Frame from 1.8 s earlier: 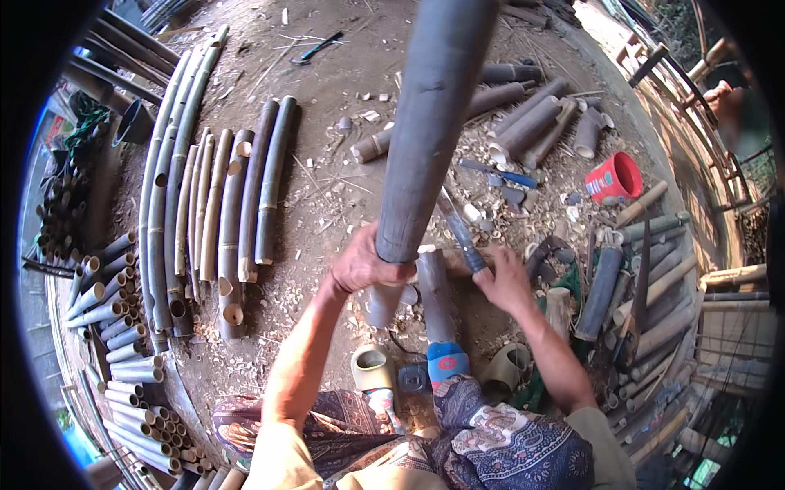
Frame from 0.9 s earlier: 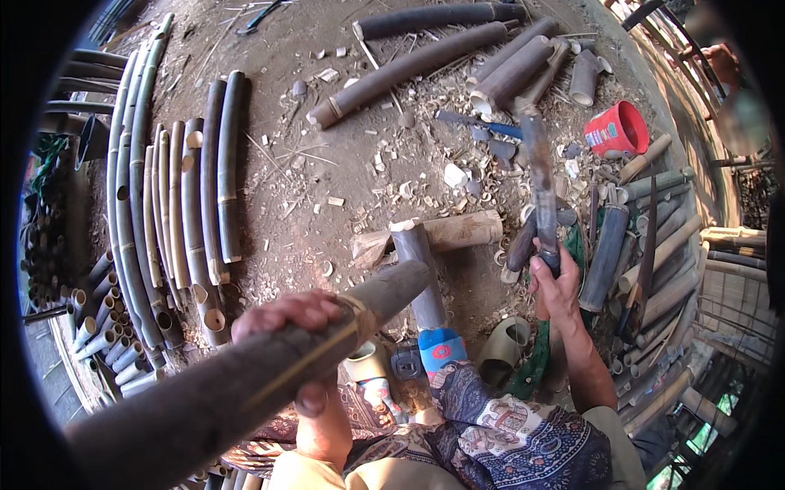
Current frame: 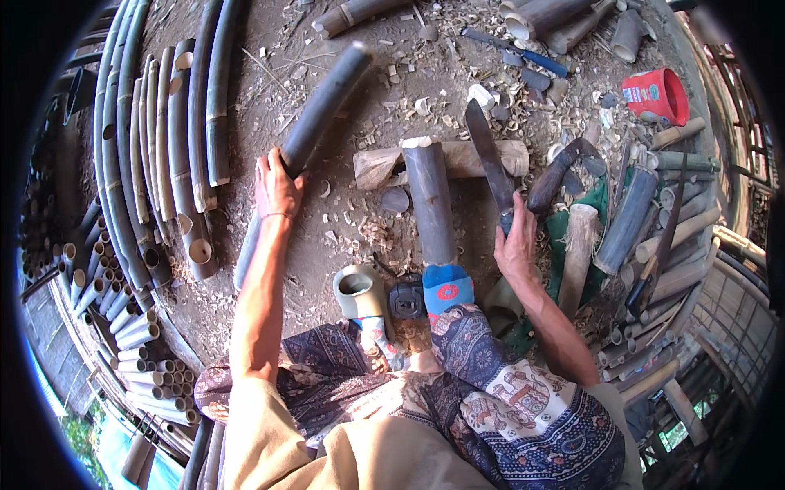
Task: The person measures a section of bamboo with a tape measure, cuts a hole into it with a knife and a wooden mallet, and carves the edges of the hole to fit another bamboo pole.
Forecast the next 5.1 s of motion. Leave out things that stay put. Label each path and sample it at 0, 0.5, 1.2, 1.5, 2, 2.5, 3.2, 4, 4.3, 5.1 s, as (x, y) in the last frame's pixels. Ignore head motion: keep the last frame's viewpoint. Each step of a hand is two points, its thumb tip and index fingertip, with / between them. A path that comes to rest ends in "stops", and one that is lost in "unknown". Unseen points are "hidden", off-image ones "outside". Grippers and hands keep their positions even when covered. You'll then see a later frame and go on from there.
long dark bamboo pole: (298, 149) (297, 158) (297, 158) (297, 158) (297, 158) (297, 158) (297, 158) (306, 157) (236, 116) (327, 282)
large machete knife: (494, 171) (499, 172) (500, 177) (500, 177) (500, 177) (500, 177) (500, 177) (502, 170) (519, 184) (568, 189)
tape measure: (406, 300) (418, 299) (441, 281) (428, 276) (429, 268) (432, 275) (426, 268) (318, 256) stops
curved carving knife: (556, 173) (556, 173) (556, 173) (556, 173) (561, 192) (497, 181) (549, 176) (585, 162) stops
left hand: (301, 174)/(275, 147) (413, 311)/(426, 282) (448, 278)/(439, 249) (421, 239)/(429, 244) (426, 228)/(435, 235) (428, 235)/(437, 235) (423, 227)/(412, 216) (313, 185)/(280, 162) (269, 149)/(248, 134) (343, 395)/(226, 288)
right hand: (503, 229)/(521, 192) (489, 247)/(499, 213) (475, 184)/(473, 170) (518, 140)/(543, 128) (575, 158)/(598, 154) (488, 185)/(483, 172) (546, 172)/(545, 163) (493, 222)/(518, 190) (525, 237)/(537, 213) (554, 235)/(562, 214)

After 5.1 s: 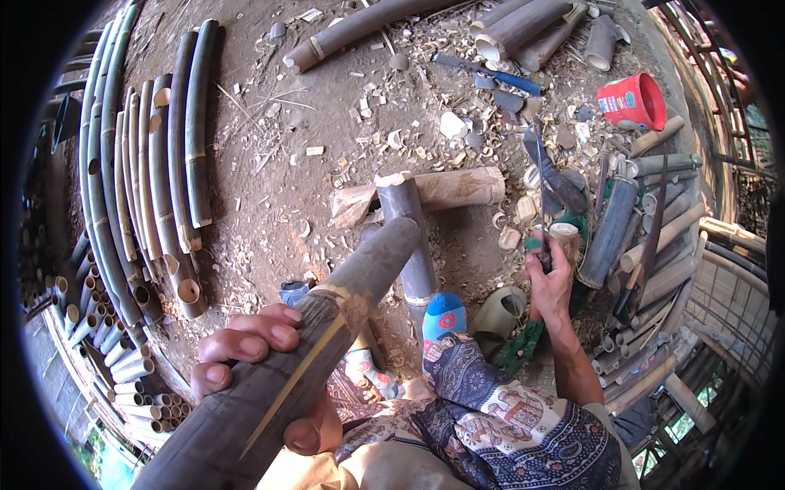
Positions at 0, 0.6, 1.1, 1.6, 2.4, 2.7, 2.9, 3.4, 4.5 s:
long dark bamboo pole: (294, 355) (288, 349) (284, 353) (215, 156) (229, 183) stops
large machete knife: (542, 208) (545, 207) (473, 260) (581, 216) (548, 340) (527, 239) (405, 174) (322, 206) (346, 217)
wooden log mallet: (565, 245) (565, 245) (565, 245) (565, 245) (565, 245) (565, 245) (565, 245) (563, 274) (464, 184)
short dark bamboo section: (405, 214) (405, 214) (405, 214) (405, 214) (404, 254) stops
left hand: (323, 452)/(205, 366) (307, 445)/(195, 356) (307, 437)/(203, 358) (250, 185)/(212, 170) (439, 270)/(402, 258) (456, 267)/(397, 243) (440, 244)/(442, 239) (302, 235)/(274, 235) (318, 232)/(284, 237)
right hand: (531, 256)/(538, 233) (536, 255)/(539, 234) (507, 257)/(507, 245) (591, 249)/(591, 216) (533, 344)/(564, 314) (504, 306)/(547, 268) (448, 311)/(502, 250) (545, 317)/(568, 292) (483, 273)/(506, 183)

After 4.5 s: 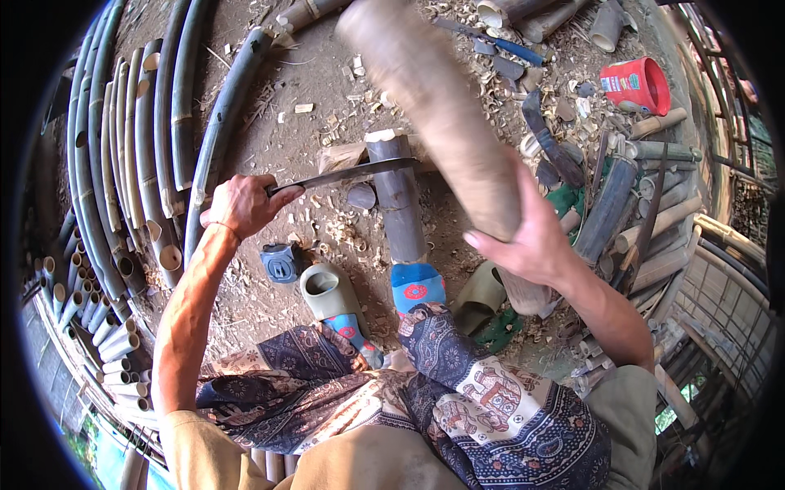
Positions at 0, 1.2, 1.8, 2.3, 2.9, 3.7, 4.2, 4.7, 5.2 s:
large machete knife: (331, 178) (333, 174) (336, 154) (343, 243) (342, 234) (336, 223) (335, 213) stops
wooden log mallet: (456, 141) (567, 133) (557, 128) (557, 157) (479, 159) (425, 372) (469, 218) (424, 367) (470, 210)
left hand: (302, 192)/(266, 198) (308, 188)/(279, 191) (305, 156)/(262, 156) (310, 263)/(294, 254) (304, 257)/(293, 249) (292, 248)/(286, 238) (291, 235)/(286, 226) (290, 235)/(285, 227) (294, 231)/(290, 222)
right hand: (474, 234)/(501, 141) (508, 195)/(543, 125) (537, 202)/(554, 138) (543, 223)/(556, 167) (500, 256)/(523, 174) (475, 330)/(453, 321) (502, 249)/(483, 219) (468, 327)/(450, 314) (510, 215)/(500, 187)

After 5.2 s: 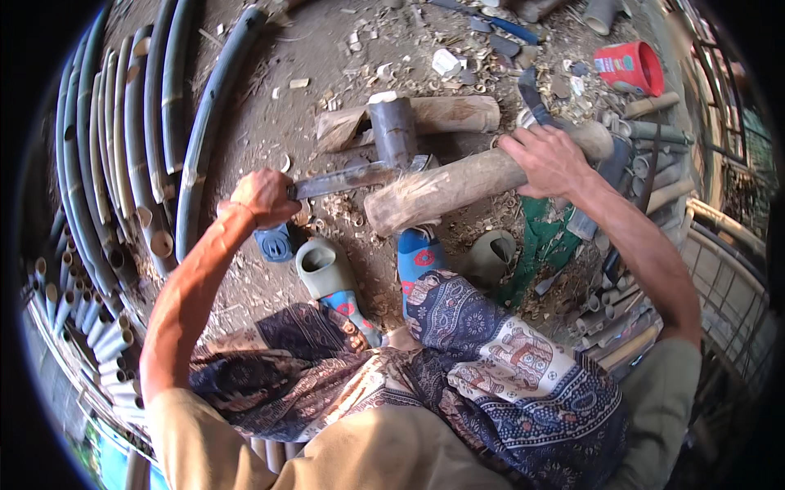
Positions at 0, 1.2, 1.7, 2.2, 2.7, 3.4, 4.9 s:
large machete knife: (331, 183) (320, 154) (334, 135) (337, 137) (330, 143) (336, 230) (335, 176)
wooden log mallet: (472, 180) (591, 148) (563, 129) (555, 108) (430, 136) (561, 110) (438, 252)
left hand: (290, 207)/(285, 199) (293, 169)/(269, 170) (292, 147)/(254, 159) (297, 150)/(269, 160) (302, 149)/(269, 166) (293, 220)/(279, 206) (290, 194)/(280, 187)
right hand: (512, 187)/(502, 158) (564, 240)/(571, 190) (527, 199)/(555, 121) (489, 163)/(511, 99) (470, 180)/(483, 115) (538, 139)/(568, 86) (488, 214)/(457, 189)

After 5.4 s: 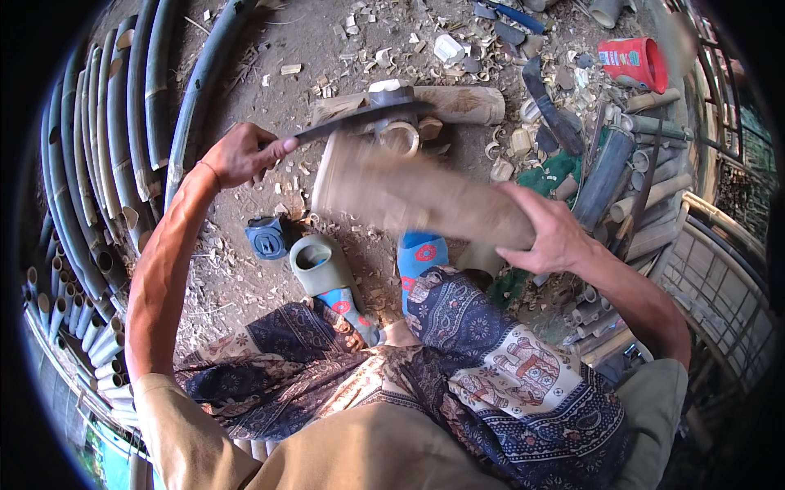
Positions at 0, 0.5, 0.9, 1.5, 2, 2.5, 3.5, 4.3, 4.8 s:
large machete knife: (341, 122) (340, 136) (320, 206) (237, 102) (228, 115) stops
curved carving knife: (552, 113) (552, 113) (552, 113) (564, 119) (564, 108) (452, 61) (417, 4) (541, 111) (400, 148)
wooden log mallet: (429, 200) (491, 124) (526, 188) (543, 151) stops
short dark bamboo section: (396, 141) (396, 141) (396, 141) (396, 141) (396, 141) (396, 141) (396, 141) (399, 157) (398, 134)
left hand: (297, 142)/(266, 168) (301, 153)/(259, 175) (283, 218)/(263, 201) (245, 143)/(223, 127) (413, 190)/(378, 176) (436, 157)/(471, 146) (381, 148)/(410, 133) (431, 184)/(386, 178) (375, 280)/(361, 250)
right hand: (505, 250)/(500, 182) (495, 192)/(516, 121) (502, 218)/(536, 181) (559, 152)/(581, 129) (555, 150)/(551, 123) (484, 179)/(468, 154) (420, 148)/(430, 149) (521, 170)/(507, 184) (395, 198)/(388, 224)

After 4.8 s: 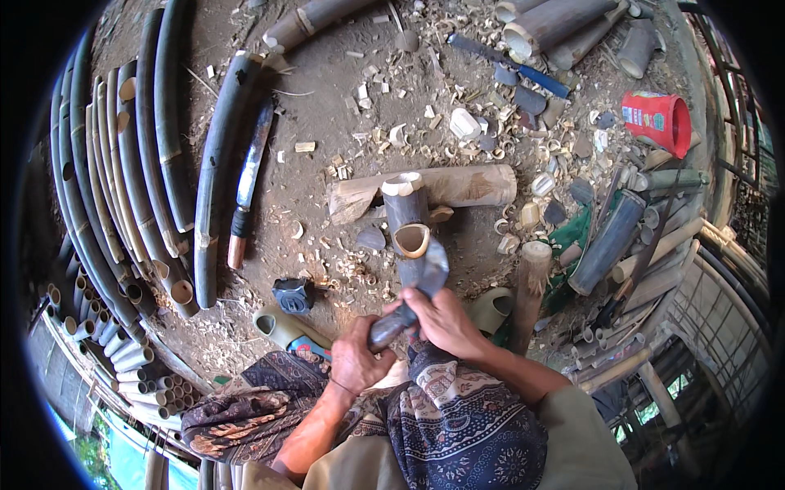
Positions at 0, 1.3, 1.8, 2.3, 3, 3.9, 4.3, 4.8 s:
curved carving knife: (407, 309) (385, 282) (403, 293) (436, 285) (436, 282) (391, 271) (458, 278) (475, 185)
left hand: (388, 347)/(377, 321) (340, 286)/(343, 277) (361, 318)/(365, 301) (438, 331)/(420, 287) (441, 327)/(419, 291) (361, 290)/(351, 292) (463, 255)/(454, 282) (405, 233)/(416, 234)
right hand: (407, 290)/(401, 308) (405, 272)/(377, 274) (405, 276)/(392, 287) (430, 266)/(423, 279) (427, 268)/(423, 280) (399, 269)/(383, 264) (456, 299)/(454, 273) (445, 251)/(436, 245)

